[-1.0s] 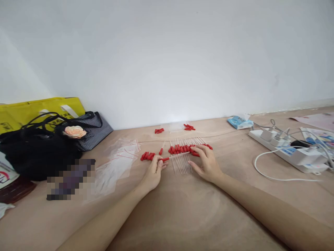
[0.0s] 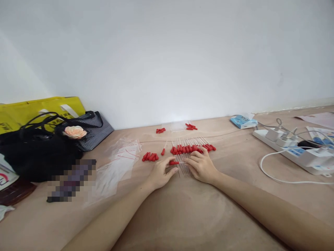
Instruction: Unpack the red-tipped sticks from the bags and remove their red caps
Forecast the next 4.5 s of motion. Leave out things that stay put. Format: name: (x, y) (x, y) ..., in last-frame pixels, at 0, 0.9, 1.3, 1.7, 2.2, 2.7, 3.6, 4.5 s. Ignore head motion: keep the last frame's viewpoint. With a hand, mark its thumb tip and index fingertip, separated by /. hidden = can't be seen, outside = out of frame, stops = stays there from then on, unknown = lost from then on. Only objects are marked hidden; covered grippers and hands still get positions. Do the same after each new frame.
red cap: (174, 162) (177, 170) (166, 164) (168, 164) (168, 166) (185, 157) (200, 158) (199, 157)
left hand: (177, 169)/(178, 160) (176, 171)/(178, 172) (168, 167)/(170, 166) (173, 171)/(174, 163) (171, 170)/(174, 165) (172, 171)/(173, 169) (171, 169)/(171, 163) (161, 155)/(160, 157)
right hand: (187, 164)/(183, 163) (187, 168)/(185, 169) (192, 160)/(187, 156) (180, 163)/(180, 165) (170, 169)/(171, 163) (189, 157)/(191, 160) (201, 162)/(208, 162) (200, 164)/(199, 165)

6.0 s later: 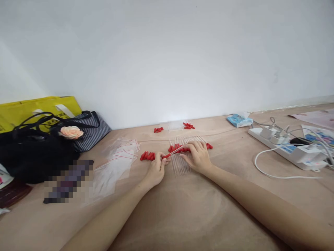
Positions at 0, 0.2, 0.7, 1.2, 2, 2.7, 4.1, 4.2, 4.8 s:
red cap: (167, 156) (169, 159) (171, 164) (173, 165) (148, 157) hidden hidden hidden hidden
clear glass stick: (177, 150) (181, 157) (178, 164) (179, 165) (180, 154) hidden hidden hidden hidden
red cap: hidden hidden hidden hidden hidden hidden (170, 148) (162, 144) (172, 169)
clear glass stick: hidden hidden hidden hidden hidden hidden hidden (168, 136) (181, 167)
left hand: (167, 158)/(166, 159) (167, 161)/(168, 161) (172, 165)/(174, 165) (170, 166)/(171, 171) (153, 156)/(152, 155) (169, 178)/(163, 172) (167, 145)/(165, 148) (162, 148)/(162, 150) (169, 170)/(170, 169)
right hand: (182, 155)/(184, 148) (182, 159)/(181, 151) (180, 164)/(178, 163) (181, 165)/(181, 165) (184, 158)/(179, 157) (167, 172)/(173, 165) (194, 158)/(193, 159) (194, 158)/(192, 158) (184, 168)/(181, 164)

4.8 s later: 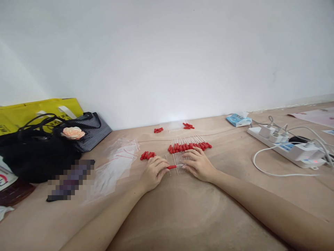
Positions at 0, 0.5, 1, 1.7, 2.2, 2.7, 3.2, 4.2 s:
red cap: (171, 167) (174, 168) (156, 163) (143, 161) (145, 164) stops
clear glass stick: (180, 165) (179, 168) (189, 160) (185, 157) (171, 158) hidden hidden hidden
left hand: (168, 169)/(170, 168) (174, 169)/(176, 167) (156, 164)/(160, 163) (146, 162)/(143, 161) (163, 168)/(166, 162) (166, 170)/(171, 163) (168, 169)/(171, 162) (167, 169)/(169, 168)
right hand: (183, 167)/(180, 163) (182, 168)/(178, 166) (191, 162)/(187, 161) (190, 160)/(186, 159) (174, 164)/(171, 161) (171, 166)/(172, 162) (192, 152)/(192, 152) (191, 157)/(189, 155)

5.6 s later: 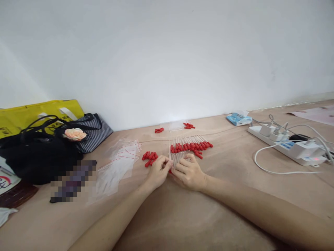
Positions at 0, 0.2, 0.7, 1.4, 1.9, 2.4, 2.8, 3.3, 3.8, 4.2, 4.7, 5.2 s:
red cap: (171, 170) (167, 165) (174, 167) (175, 172) (176, 173) (150, 159) (142, 162) stops
clear glass stick: (172, 158) (175, 162) (181, 167) (181, 171) (183, 172) (190, 160) (189, 152) (173, 157) hidden hidden hidden hidden
red cap: hidden hidden hidden hidden hidden hidden hidden hidden hidden hidden (185, 148) (188, 160)
left hand: (171, 160)/(170, 167) (172, 163)/(168, 166) (174, 170)/(176, 166) (172, 172)/(176, 172) (173, 175)/(177, 176) (149, 161)/(150, 156) (142, 164)/(137, 163) (164, 165)/(165, 163) (165, 165)/(167, 163) (167, 165)/(168, 164) (167, 165)/(167, 164) (166, 164)/(164, 159)
right hand: (174, 171)/(174, 170) (179, 167)/(174, 158) (184, 167)/(181, 166) (185, 170)/(185, 170) (187, 172)/(186, 172) (196, 160)/(191, 158) (198, 157)/(192, 154) (175, 159)/(176, 163) (168, 168)/(170, 166) (179, 147)/(183, 149) (185, 148)/(187, 152) (192, 162)/(189, 162)

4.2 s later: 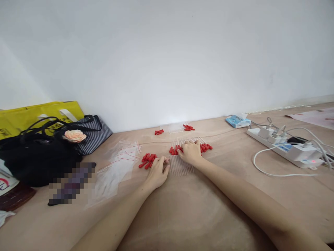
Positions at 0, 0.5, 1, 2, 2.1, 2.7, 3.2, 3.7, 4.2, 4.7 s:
red cap: hidden (185, 150) (188, 162) (183, 170) (182, 170) (184, 174) (203, 150) (203, 156) (203, 156) hidden
clear glass stick: hidden hidden (173, 161) (178, 171) (177, 171) (179, 173) (164, 160) (167, 161) (166, 162) hidden
left hand: (167, 167)/(168, 166) (167, 167)/(167, 166) (166, 166)/(164, 161) (177, 170)/(179, 170) (177, 171)/(180, 170) (173, 173)/(176, 173) (161, 161)/(165, 161) (167, 162)/(167, 161) (165, 162)/(167, 161) (162, 165)/(164, 163)
right hand: (179, 149)/(183, 151) (185, 150)/(187, 154) (192, 164)/(189, 164) (185, 169)/(185, 168) (186, 170)/(186, 170) (193, 169)/(189, 171) (203, 150)/(200, 148) (205, 156)/(205, 157) (208, 152)/(208, 157) (182, 146)/(185, 149)

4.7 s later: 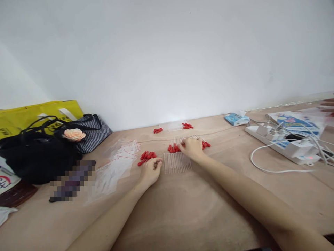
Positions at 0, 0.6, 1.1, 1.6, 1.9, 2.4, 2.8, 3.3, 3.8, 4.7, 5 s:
red cap: hidden (174, 148) (189, 158) (184, 164) (182, 168) (183, 169) (194, 155) (193, 156) (193, 158) (193, 158) hidden
clear glass stick: hidden hidden (176, 159) (177, 166) (176, 169) (176, 170) (161, 157) (163, 159) hidden hidden hidden
red-tipped glass stick: hidden hidden hidden hidden hidden hidden hidden hidden (193, 147) (185, 152) (181, 164)
left hand: (160, 162)/(163, 161) (160, 163)/(165, 162) (162, 163)/(164, 160) (173, 168)/(174, 164) (174, 170)/(176, 170) (171, 171)/(175, 171) (160, 160)/(163, 158) (163, 165)/(164, 157) (169, 168)/(166, 157) (166, 167)/(163, 156) (171, 167)/(172, 160)
right hand: (180, 144)/(183, 147) (175, 143)/(177, 143) (188, 158)/(190, 158) (185, 165)/(183, 163) (184, 169)/(185, 169) (189, 168)/(187, 170) (193, 156)/(194, 156) (193, 154)/(196, 156) (192, 146)/(195, 148) (196, 153)/(195, 152) (189, 163)/(187, 162)

